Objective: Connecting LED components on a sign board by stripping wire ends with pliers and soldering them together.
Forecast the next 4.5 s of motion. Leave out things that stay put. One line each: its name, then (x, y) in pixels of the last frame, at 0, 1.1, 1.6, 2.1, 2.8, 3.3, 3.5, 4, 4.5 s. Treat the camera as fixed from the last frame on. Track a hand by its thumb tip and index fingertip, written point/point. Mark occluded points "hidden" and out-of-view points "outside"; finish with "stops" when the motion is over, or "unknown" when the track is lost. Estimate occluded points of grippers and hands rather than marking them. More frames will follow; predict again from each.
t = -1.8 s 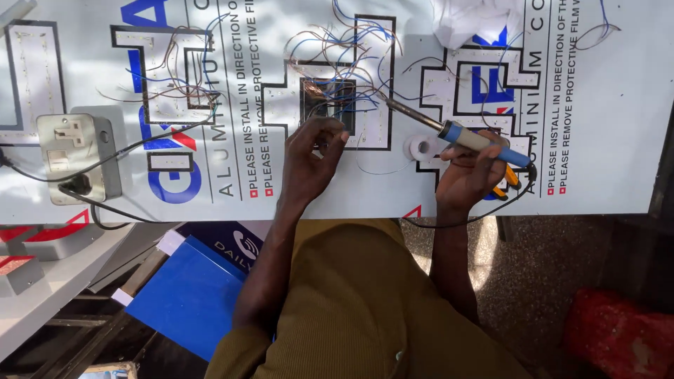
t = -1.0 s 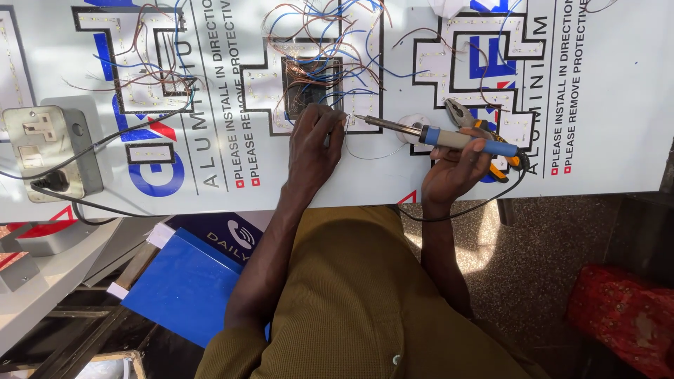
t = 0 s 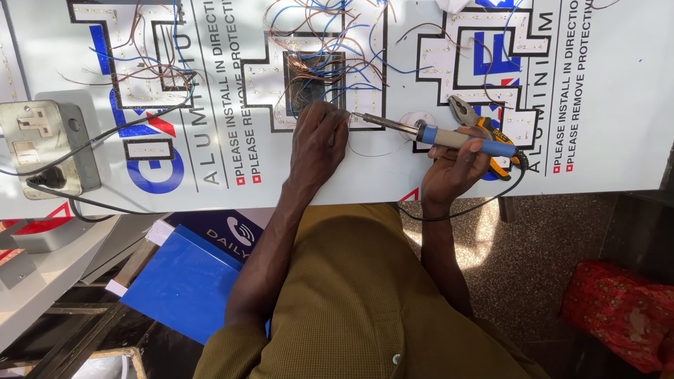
blue and grey soldering iron: (428, 134) (427, 137) (428, 138) (443, 133) (463, 128) (392, 97) (364, 101) (353, 97) (357, 83)
thin brown wire: (347, 113) (347, 116) (347, 118) (311, 95) hidden hidden hidden hidden hidden
left hand: (343, 119)/(349, 117) (343, 120)/(348, 120) (341, 121)/(346, 122) (303, 105)/(310, 98) (346, 39)/(345, 34) (191, 108)/(188, 101) (177, 103)/(169, 99) outside (142, 28)/(141, 13)
right hand: (481, 147)/(463, 132) (480, 150)/(462, 136) (480, 153)/(464, 138) (494, 147)/(478, 133) (515, 143)/(488, 131) (439, 115)/(428, 99) (403, 120)/(398, 104) (387, 128)/(381, 103) (396, 111)/(385, 83)

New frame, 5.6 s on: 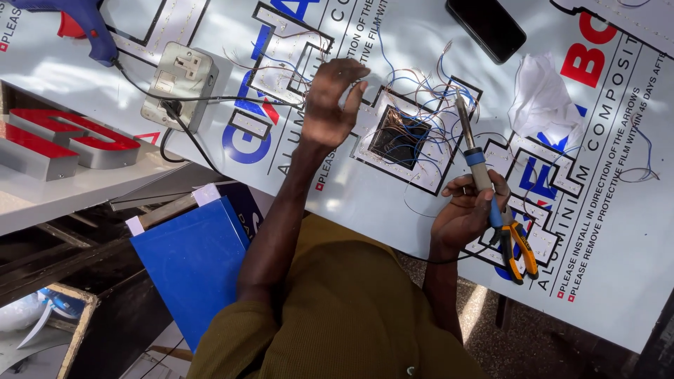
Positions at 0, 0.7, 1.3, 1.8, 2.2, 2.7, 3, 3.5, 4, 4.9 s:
blue and grey soldering iron: (475, 158) (433, 145) (475, 162) (490, 196) (477, 228) (469, 229) stops
thin brown wire: hidden (276, 50) (345, 118) (361, 132) (373, 150) (367, 148) stops
left hand: (362, 81)/(366, 71) (271, 39)/(271, 40) (375, 139)/(352, 115) (416, 174)/(419, 167) (400, 186)/(405, 187) (400, 193)/(403, 194) stops
right hand: (490, 191)/(491, 174) (454, 175)/(452, 157) (501, 197)/(494, 177) (522, 235)/(509, 212) (537, 252)/(501, 232) (521, 249)/(497, 238) stops

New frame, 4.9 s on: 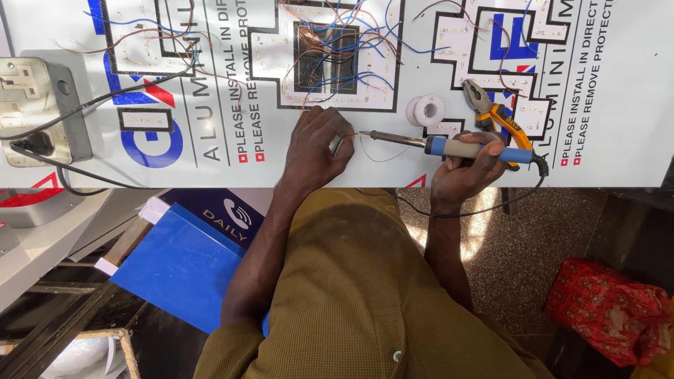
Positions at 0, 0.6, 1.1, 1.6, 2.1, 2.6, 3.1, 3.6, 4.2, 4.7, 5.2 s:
blue and grey soldering iron: (436, 145) (454, 142) (469, 142) (467, 128) (382, 98) (387, 96) (445, 123) (447, 144) (439, 144) stops
thin brown wire: (284, 98) (281, 95) (281, 86) (257, 89) hidden hidden hidden hidden hidden hidden hidden
thin brown wire: hidden hidden hidden hidden hidden (157, 60) (317, 132) (352, 135) (356, 136) stops
left hand: (346, 136)/(350, 137) (345, 122)/(349, 127) (352, 103)/(360, 105) (332, 79)/(328, 63) (173, 77)/(164, 76) (149, 59)/(143, 59) (319, 134)/(324, 132) (347, 138)/(351, 136) stops
right hand: (499, 148)/(470, 145) (520, 150)/(484, 143) (530, 153)/(497, 141) (518, 136)/(504, 120) (442, 116)/(415, 93) (444, 110)/(417, 92) (514, 128)/(475, 119) (515, 143)/(488, 136) (502, 145)/(476, 144) stops

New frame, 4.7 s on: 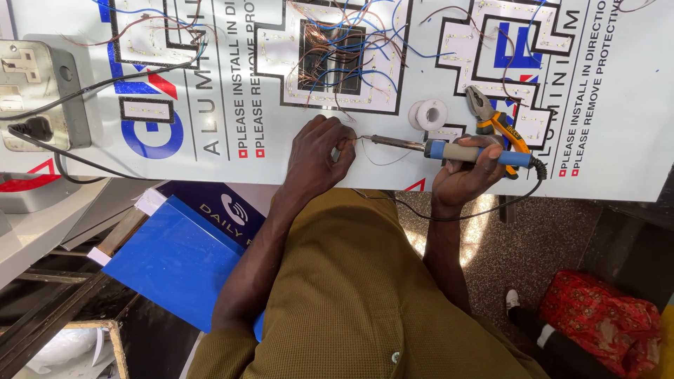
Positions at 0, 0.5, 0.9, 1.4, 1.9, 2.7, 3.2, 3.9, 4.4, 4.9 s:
blue and grey soldering iron: (436, 149) (437, 151) (440, 149) (481, 137) (473, 128) (402, 90) (451, 108) (446, 149) (439, 148) (436, 149)
thin brown wire: (355, 138) (354, 140) (355, 140) (354, 94) (353, 89) hidden hidden hidden hidden hidden
thin brown wire: hidden hidden hidden hidden hidden hidden (298, 74) (353, 140) stops
left hand: (349, 140)/(353, 142) (350, 141)/(353, 141) (350, 146)/(353, 143) (357, 92)/(353, 92) (349, 99)/(357, 83) outside (305, 70)/(296, 71) (347, 141)/(354, 141) stops
right hand: (498, 151)/(472, 150) (498, 153)/(474, 152) (503, 152)/(472, 149) (543, 142)/(511, 141) (539, 133)/(503, 125) (463, 104)/(430, 88) (515, 125)/(480, 107) (512, 151)/(476, 143) (503, 147)/(467, 144) (500, 149)/(466, 147)

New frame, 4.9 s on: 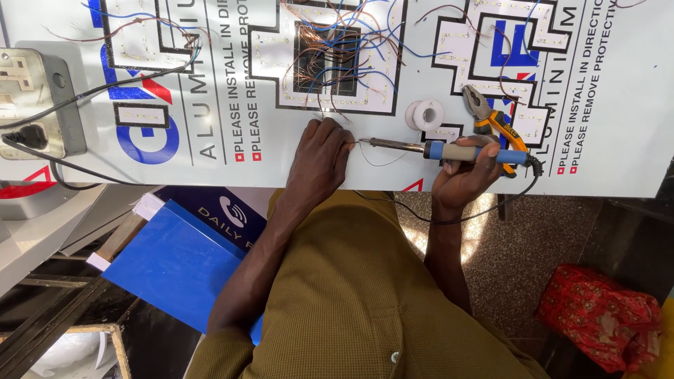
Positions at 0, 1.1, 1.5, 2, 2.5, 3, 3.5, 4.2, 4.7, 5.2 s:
blue and grey soldering iron: (434, 149) (449, 150) (470, 140) (472, 135) (418, 117) (401, 113) (409, 109) (446, 133) (443, 146) (437, 148)
thin brown wire: (354, 142) (356, 145) (354, 106) hidden hidden hidden hidden hidden hidden hidden
long thin brown wire: (124, 26) (124, 26) (124, 26) (124, 26) (124, 26) (171, 45) (181, 51) (272, 92) (295, 109) (299, 111)
left hand: (349, 141)/(349, 145) (353, 143)/(354, 147) (347, 106)/(350, 108) (370, 88)/(366, 75) (231, 80)/(230, 72) (165, 50)/(176, 43) (165, 58)/(174, 51) (328, 134)/(332, 136) (343, 150)/(348, 149) (345, 149)/(349, 149)
right hand: (498, 149)/(464, 148) (514, 156)/(477, 148) (534, 153)/(495, 138) (537, 147)/(503, 140) (486, 124)/(446, 112) (466, 119)/(427, 108) (475, 115)/(436, 105) (515, 138)/(474, 127) (510, 144)/(471, 138) (503, 148)/(464, 144)

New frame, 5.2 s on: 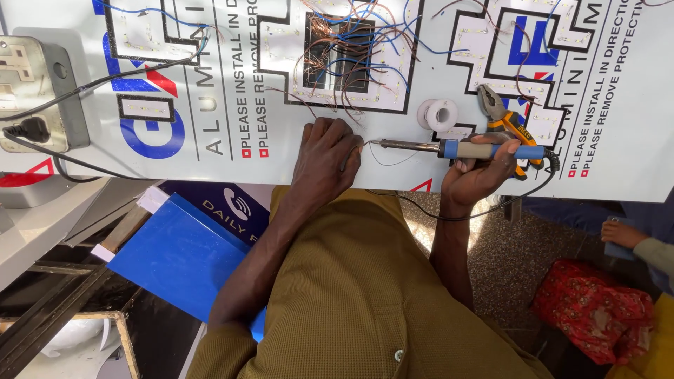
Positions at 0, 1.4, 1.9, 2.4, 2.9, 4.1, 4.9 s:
right hand: (517, 151)/(476, 145) (516, 153)/(481, 147) (521, 157)/(491, 152) stops

